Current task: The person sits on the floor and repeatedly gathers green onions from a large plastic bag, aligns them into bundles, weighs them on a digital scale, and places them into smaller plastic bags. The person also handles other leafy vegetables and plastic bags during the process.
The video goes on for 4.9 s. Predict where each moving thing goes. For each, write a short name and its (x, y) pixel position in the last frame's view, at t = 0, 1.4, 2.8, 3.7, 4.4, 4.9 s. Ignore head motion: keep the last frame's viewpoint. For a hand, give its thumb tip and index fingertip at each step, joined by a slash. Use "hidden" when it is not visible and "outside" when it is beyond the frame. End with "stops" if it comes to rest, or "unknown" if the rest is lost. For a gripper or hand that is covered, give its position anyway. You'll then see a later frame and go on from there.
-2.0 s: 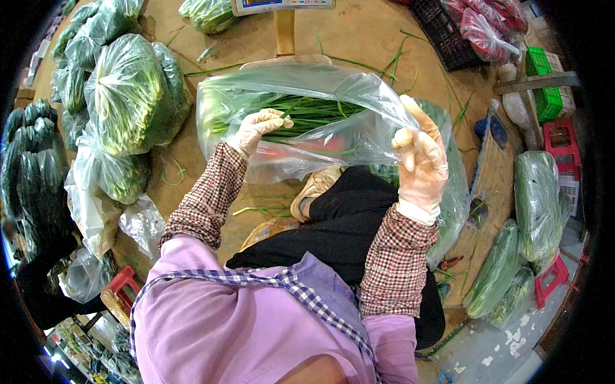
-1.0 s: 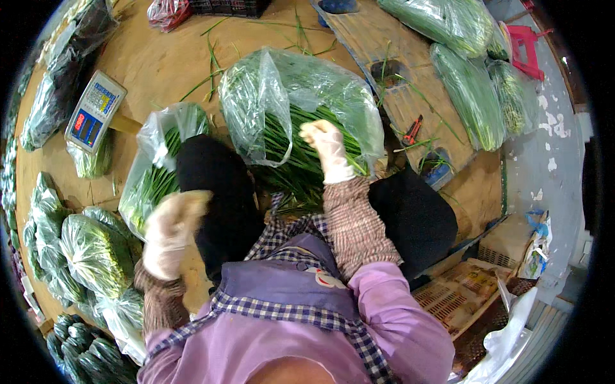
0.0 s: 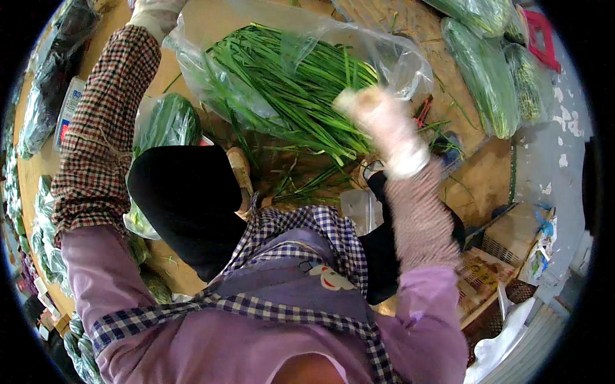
bunch of green onions: hidden hidden (232, 142) (279, 115) (305, 118) (295, 115)
left hand: outside (253, 135)/(242, 134) (270, 137)/(281, 125) (313, 133)/(332, 142) (311, 168)/(326, 161) (310, 169)/(323, 160)
right hand: (347, 102)/(360, 108) (309, 153)/(317, 155) (379, 124)/(394, 123) (368, 153)/(358, 156) (325, 141)/(329, 120) (306, 133)/(334, 130)

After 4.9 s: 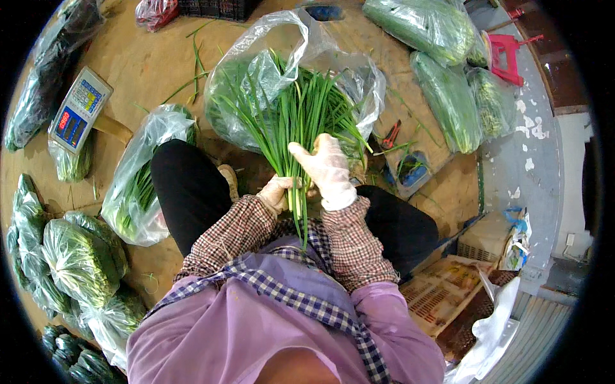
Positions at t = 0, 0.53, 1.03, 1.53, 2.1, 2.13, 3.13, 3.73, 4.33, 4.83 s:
bunch of green onions: (286, 132) (283, 136) (280, 139) (284, 139) (286, 124) (287, 122) (260, 129) (269, 109) (269, 127) (313, 124)
left hand: (298, 180)/(308, 173) (290, 167)/(310, 168) (275, 155)/(307, 160) (289, 177)/(304, 173) (281, 157)/(299, 143) (286, 158)/(301, 148) (274, 166)/(288, 161) (287, 178)/(295, 166) (290, 171)/(293, 167) (295, 179)/(285, 166)
right hand: (296, 147)/(319, 146) (375, 120)/(374, 114) (329, 127)/(321, 105) (360, 147)/(362, 151) (269, 178)/(272, 146) (279, 172)/(284, 145) (283, 174)/(292, 179) (380, 138)/(380, 146) (307, 181)/(309, 181) (290, 176)/(280, 165)

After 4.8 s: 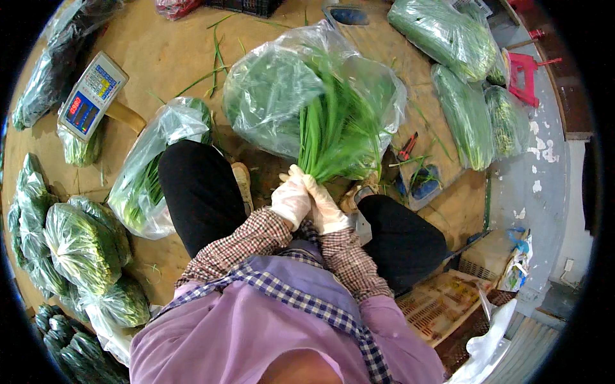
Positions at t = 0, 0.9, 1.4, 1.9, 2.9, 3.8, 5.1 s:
smaller clear plastic bag of green onions: (147, 170) (147, 170) (155, 176) (127, 176) (149, 168) stops
large clear plastic bag of green onions: (307, 101) (307, 101) (307, 101) (307, 101) (307, 101) (327, 98) (311, 109)
bunch of green onions: (332, 130) (424, 176) (102, 112) (124, 298) hidden hidden hidden
left hand: (309, 184)/(299, 169) (160, 200)/(124, 194) (99, 232)/(98, 231) (84, 265)/(83, 250) (332, 164)/(339, 136) (309, 74)/(309, 70) (322, 159)/(320, 152)
right hand: (306, 181)/(295, 168) (408, 216)/(389, 190) (149, 210)/(140, 165) (133, 211)/(116, 204) (361, 122)/(364, 117) (412, 174)/(392, 161) (358, 108)/(361, 108)

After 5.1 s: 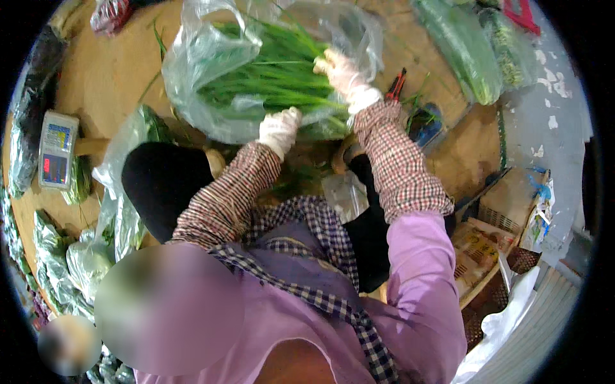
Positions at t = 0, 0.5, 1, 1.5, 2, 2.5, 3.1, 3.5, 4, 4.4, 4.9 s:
smaller clear plastic bag of green onions: (120, 178) (120, 178) (120, 178) (120, 178) (120, 178) (120, 178) (120, 178) (120, 178) (120, 202) (138, 193) (129, 189)
large clear plastic bag of green onions: (269, 72) (279, 88) (271, 89) (274, 95) (244, 73) stops
bunch of green onions: hidden hidden hidden hidden (250, 102) (345, 102) (335, 84) (220, 141) (108, 339) (132, 201) hidden
left hand: (295, 124)/(291, 116) (314, 177)/(339, 164) (318, 177)/(330, 163) (300, 154)/(305, 133) (278, 105)/(303, 101) (322, 175)/(314, 141) (307, 222)/(292, 177) (115, 235)/(75, 245) (92, 289)/(91, 280) (92, 295)/(85, 274) (63, 279)/(63, 268)
right hand: (318, 57)/(324, 56) (353, 88)/(357, 85) (322, 136)/(336, 81) (338, 122)/(340, 90) (298, 122)/(303, 107) (303, 190)/(305, 148) (311, 182)/(290, 154) (214, 163)/(206, 146) (108, 295)/(88, 293) (142, 155)/(132, 147) (56, 142)/(67, 137)

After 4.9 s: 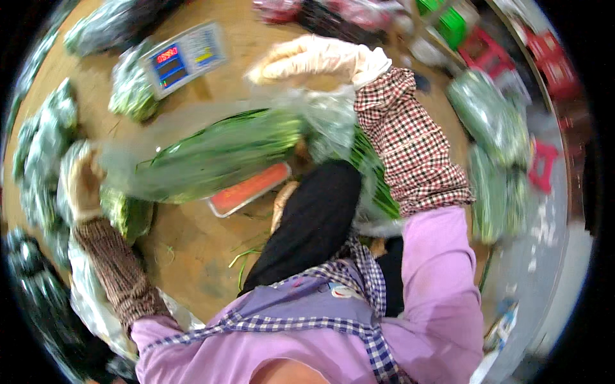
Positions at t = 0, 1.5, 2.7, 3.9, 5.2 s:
large clear plastic bag of green onions: (356, 158) (377, 156) (386, 145) stops
bunch of green onions: hidden hidden (445, 225) (78, 247) hidden
left hand: (84, 154)/(94, 145) (403, 237)/(399, 218) (391, 258)/(404, 212) (124, 196)/(132, 166) (98, 167)/(100, 153)
right hand: (291, 66)/(279, 71) (392, 192)/(410, 167) (421, 254)/(407, 206) (142, 217)/(123, 181) (333, 96)/(330, 84)

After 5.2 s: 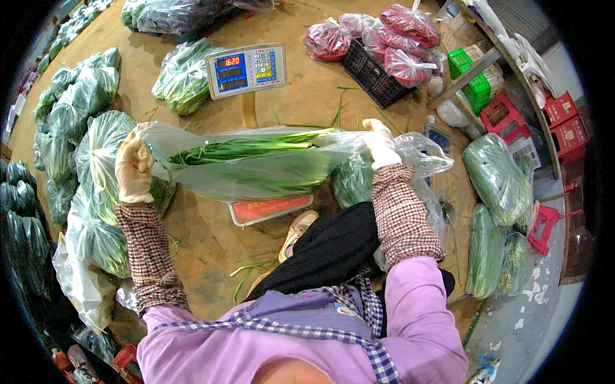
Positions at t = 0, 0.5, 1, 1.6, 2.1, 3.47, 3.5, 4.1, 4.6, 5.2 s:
smaller clear plastic bag of green onions: (255, 161) (251, 159) (274, 162) stops
large clear plastic bag of green onions: (404, 187) (404, 187) (404, 187) (384, 207) (387, 205) (401, 207) stops
bunch of green onions: hidden hidden hidden hidden (378, 237) (403, 252) (403, 253) (491, 255) (451, 249) (450, 263)
left hand: (136, 140)/(140, 128) (145, 111)/(151, 104) (288, 165)/(293, 148) (356, 284)/(354, 283) (359, 282)/(360, 281) (393, 281)/(385, 256) (388, 280)/(380, 253) (375, 278)/(379, 269) (434, 253)/(426, 257) (398, 241)/(398, 247)
right hand: (359, 137)/(358, 126) (376, 105)/(375, 103) (441, 204)/(425, 203) (382, 264)/(401, 245) (395, 252)/(404, 243) (388, 285)/(381, 276) (389, 286)/(380, 276) (455, 312)/(446, 274) (433, 307)/(423, 304) (434, 303)/(424, 272)

